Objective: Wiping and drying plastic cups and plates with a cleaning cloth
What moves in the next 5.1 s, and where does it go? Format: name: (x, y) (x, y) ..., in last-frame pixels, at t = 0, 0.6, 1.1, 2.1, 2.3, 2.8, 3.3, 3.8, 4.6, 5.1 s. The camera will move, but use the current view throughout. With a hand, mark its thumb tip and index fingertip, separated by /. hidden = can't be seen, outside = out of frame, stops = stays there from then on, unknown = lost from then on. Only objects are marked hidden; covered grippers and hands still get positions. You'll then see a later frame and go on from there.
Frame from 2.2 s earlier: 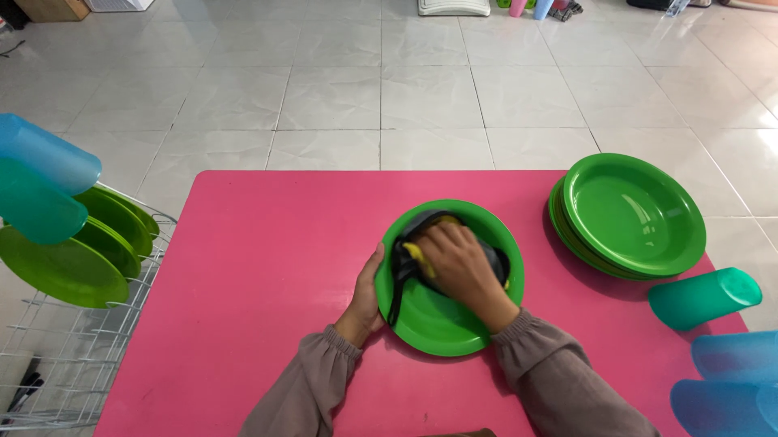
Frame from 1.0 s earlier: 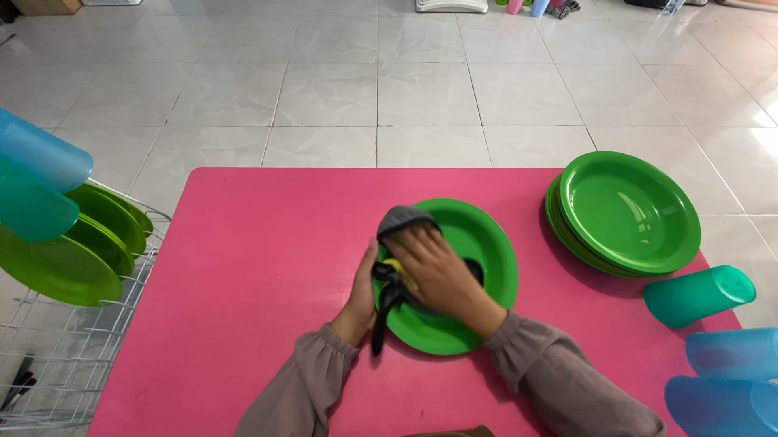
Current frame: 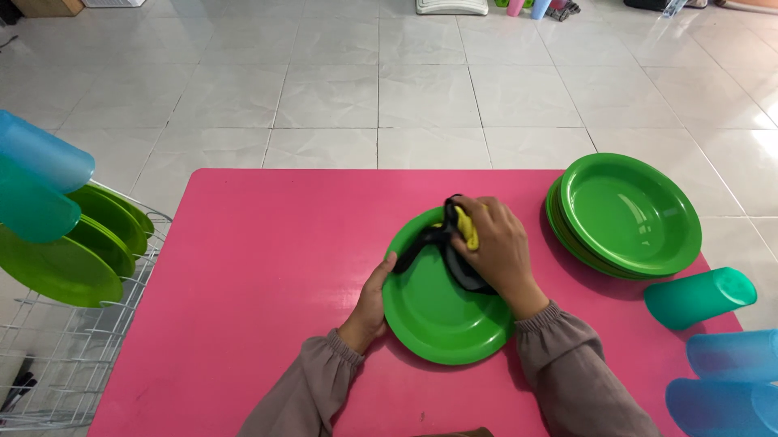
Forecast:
green plastic plate: (450, 285) (442, 274) (429, 253) (436, 263) (440, 271) (438, 278) (425, 256) (435, 268) stops
yellow and gray cleaning cloth: (463, 245) (465, 285) (424, 307) (547, 253) (508, 242) (391, 249) (432, 325) (500, 252) (441, 286) (453, 240)
left hand: (390, 255)/(417, 254) (376, 248)/(409, 248) (355, 235)/(390, 232) (360, 237)/(393, 236) (366, 240)/(400, 239) (366, 249)/(395, 245) (349, 238)/(385, 231) (361, 242)/(393, 235) stops
right hand: (452, 240)/(456, 201) (451, 303)/(459, 262) (420, 328)/(403, 301) (541, 248)/(553, 235) (500, 232)/(511, 220) (375, 263)/(371, 217) (426, 354)/(404, 327) (490, 248)/(503, 223) (422, 314)/(426, 273) (431, 255)/(443, 224)

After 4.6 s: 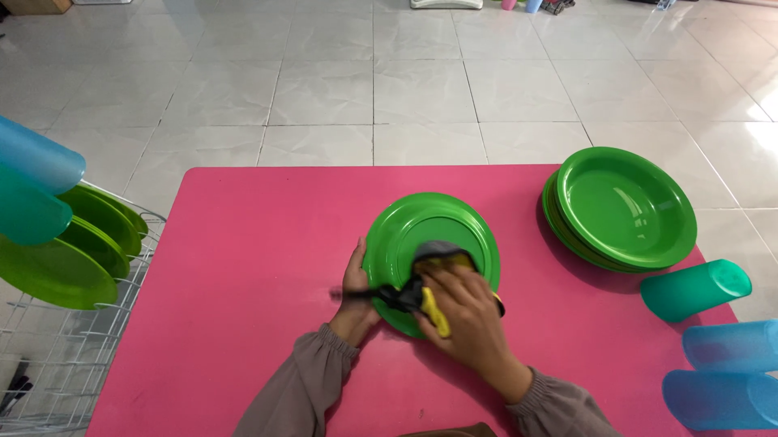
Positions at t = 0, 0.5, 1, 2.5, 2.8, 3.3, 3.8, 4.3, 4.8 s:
green plastic plate: (433, 263) (434, 267) (431, 258) (434, 273) (435, 269) (434, 262) (442, 279) (433, 267) (434, 261)
yellow and gray cleaning cloth: (441, 285) (453, 239) (429, 317) (502, 268) (487, 304) (401, 302) (459, 237) (483, 297) (411, 295)
left hand: (361, 238)/(395, 235) (362, 239)/(397, 235) (357, 237)/(389, 229) (365, 239)/(399, 238) (362, 242)/(398, 238) (361, 237)/(399, 240) (373, 239)/(409, 241) (360, 238)/(396, 233) (359, 237)/(395, 235)
right hand: (422, 314)/(426, 273) (431, 255)/(443, 223) (420, 338)/(402, 314) (492, 271)/(494, 248) (473, 323)/(484, 286) (392, 331)/(380, 299) (443, 235)/(454, 221) (463, 306)/(480, 268) (408, 325)/(390, 275)

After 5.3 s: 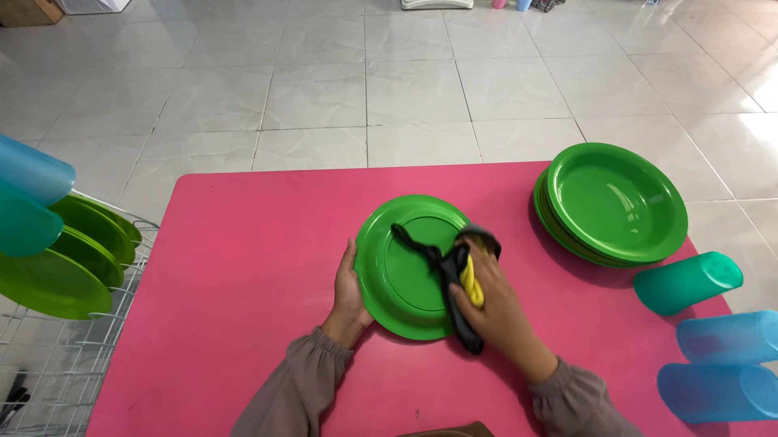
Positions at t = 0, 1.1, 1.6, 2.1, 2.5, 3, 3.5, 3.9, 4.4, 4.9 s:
green plastic plate: (422, 267) (430, 272) (413, 254) (437, 276) (429, 272) (409, 250) (428, 271) (430, 270) (386, 257) (230, 285)
yellow and gray cleaning cloth: (468, 282) (457, 227) (449, 302) (389, 289) (457, 239) (448, 301) (461, 248) (373, 286) (438, 293) (454, 273)
left hand: (349, 241)/(384, 237) (354, 242)/(391, 239) (335, 245)/(372, 233) (357, 247)/(392, 249) (355, 243)/(390, 239) (331, 243)/(367, 229) (354, 247)/(391, 240) (347, 250)/(378, 249) (304, 242)/(341, 229) (133, 323)/(161, 282)
right hand: (454, 288)/(470, 244) (446, 216)/(450, 196) (428, 319)/(436, 282) (381, 304)/(373, 266) (447, 225)/(453, 212) (430, 310)/(446, 270) (448, 234)/(458, 210) (366, 313)/(349, 265) (433, 306)/(430, 282) (440, 273)/(446, 249)

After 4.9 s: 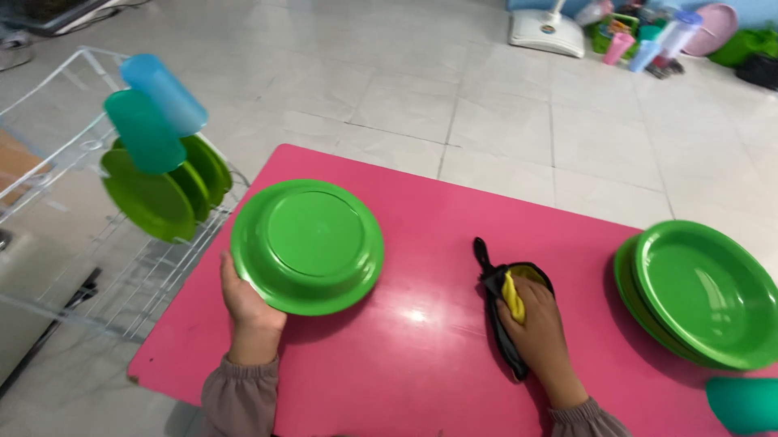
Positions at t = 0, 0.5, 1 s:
green plastic plate: (308, 246) (136, 241) (127, 208)
left hand: (225, 251)/(256, 224) (84, 293)/(104, 261) (125, 210)/(137, 200)

